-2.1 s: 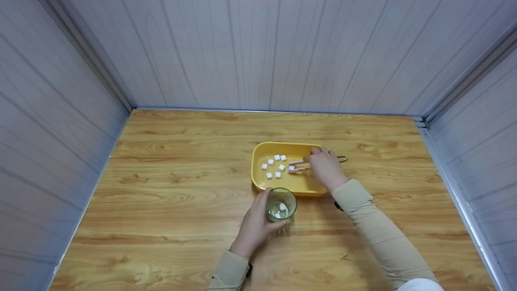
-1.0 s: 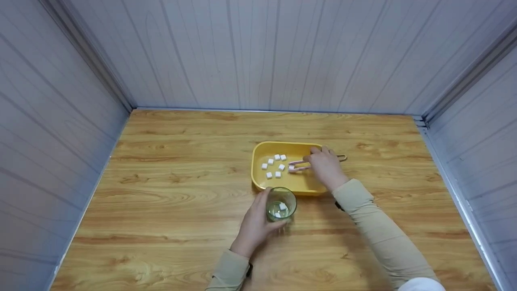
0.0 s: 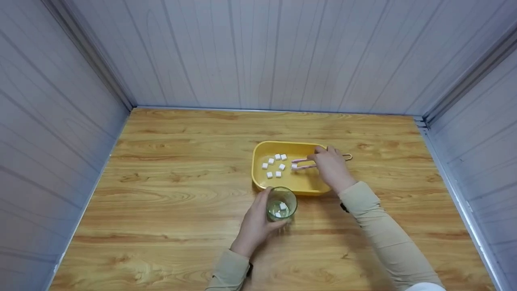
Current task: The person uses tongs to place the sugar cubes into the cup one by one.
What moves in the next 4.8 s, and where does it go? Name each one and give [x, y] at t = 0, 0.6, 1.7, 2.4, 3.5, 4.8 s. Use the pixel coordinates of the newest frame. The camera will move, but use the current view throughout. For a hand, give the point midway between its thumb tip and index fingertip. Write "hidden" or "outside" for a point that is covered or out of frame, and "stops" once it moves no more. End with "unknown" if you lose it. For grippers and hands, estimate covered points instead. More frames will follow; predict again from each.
pink tongs: [309, 163] [313, 162] [311, 179] [307, 195] [305, 195] [307, 190]
white sugar cube: [294, 166] [297, 165] [291, 182] [287, 199] [280, 204] [273, 207]
right hand: [310, 161] [316, 161] [313, 177] [307, 192] [307, 192] [310, 186]

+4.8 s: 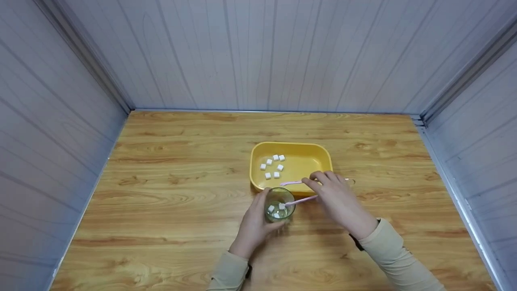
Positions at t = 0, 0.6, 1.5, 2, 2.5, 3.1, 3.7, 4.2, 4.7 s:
pink tongs: [305, 190] [305, 180] [307, 165] [301, 164] [296, 164] [294, 169] [292, 171] stops
right hand: [308, 187] [308, 178] [308, 165] [301, 164] [296, 164] [294, 165] [293, 170] stops

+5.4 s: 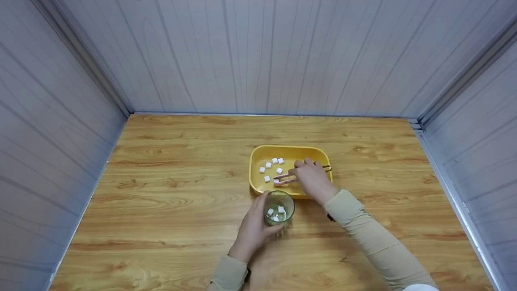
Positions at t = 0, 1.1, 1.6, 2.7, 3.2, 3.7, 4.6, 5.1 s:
pink tongs: [291, 177] [298, 175] [301, 173] [301, 190] [302, 199] stops
white sugar cube: [276, 181] [281, 178] [283, 176] [280, 194] [281, 203] [281, 204] [276, 205] [275, 210]
right hand: [292, 175] [298, 174] [301, 172] [302, 187] [302, 197] stops

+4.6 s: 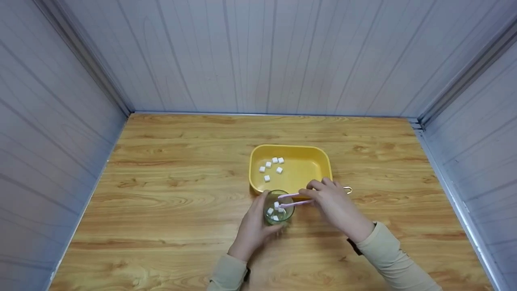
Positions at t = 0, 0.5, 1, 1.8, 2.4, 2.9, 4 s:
pink tongs: [302, 199] [302, 198] [304, 195] [302, 184] [299, 176] [295, 169] [289, 167]
right hand: [303, 197] [303, 197] [305, 194] [303, 182] [299, 175] [295, 169] [288, 165]

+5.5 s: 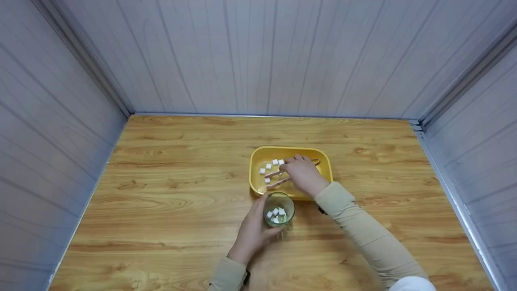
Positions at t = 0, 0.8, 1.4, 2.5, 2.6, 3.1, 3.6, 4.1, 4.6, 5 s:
pink tongs: [283, 176] [283, 178] [284, 178] [291, 173] [292, 172] [297, 172] [301, 172] [304, 175] [304, 185] [302, 192]
white sugar cube: [267, 180] [269, 185] [269, 185] [274, 178] [275, 177] [279, 176] [282, 177] [283, 180] [282, 191] [281, 199]
right hand: [282, 175] [283, 175] [284, 176] [291, 172] [292, 172] [297, 171] [302, 171] [305, 174] [305, 184] [303, 191]

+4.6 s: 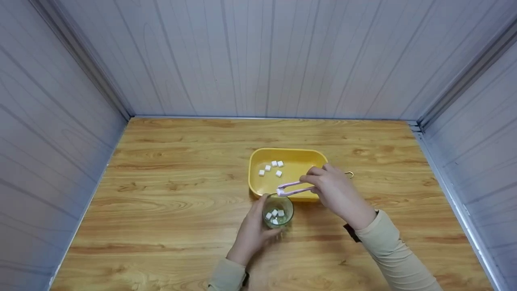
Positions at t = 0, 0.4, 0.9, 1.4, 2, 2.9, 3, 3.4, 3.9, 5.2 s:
pink tongs: [302, 186] [300, 193] [302, 198] [303, 200] [303, 200] [303, 198] [304, 196] [305, 189] [305, 181] [301, 166]
white sugar cube: [280, 192] [279, 200] [281, 205] [283, 207] [272, 210] stops
right hand: [303, 184] [301, 192] [303, 196] [305, 199] [306, 198] [304, 195] [305, 193] [306, 188] [306, 180] [300, 166]

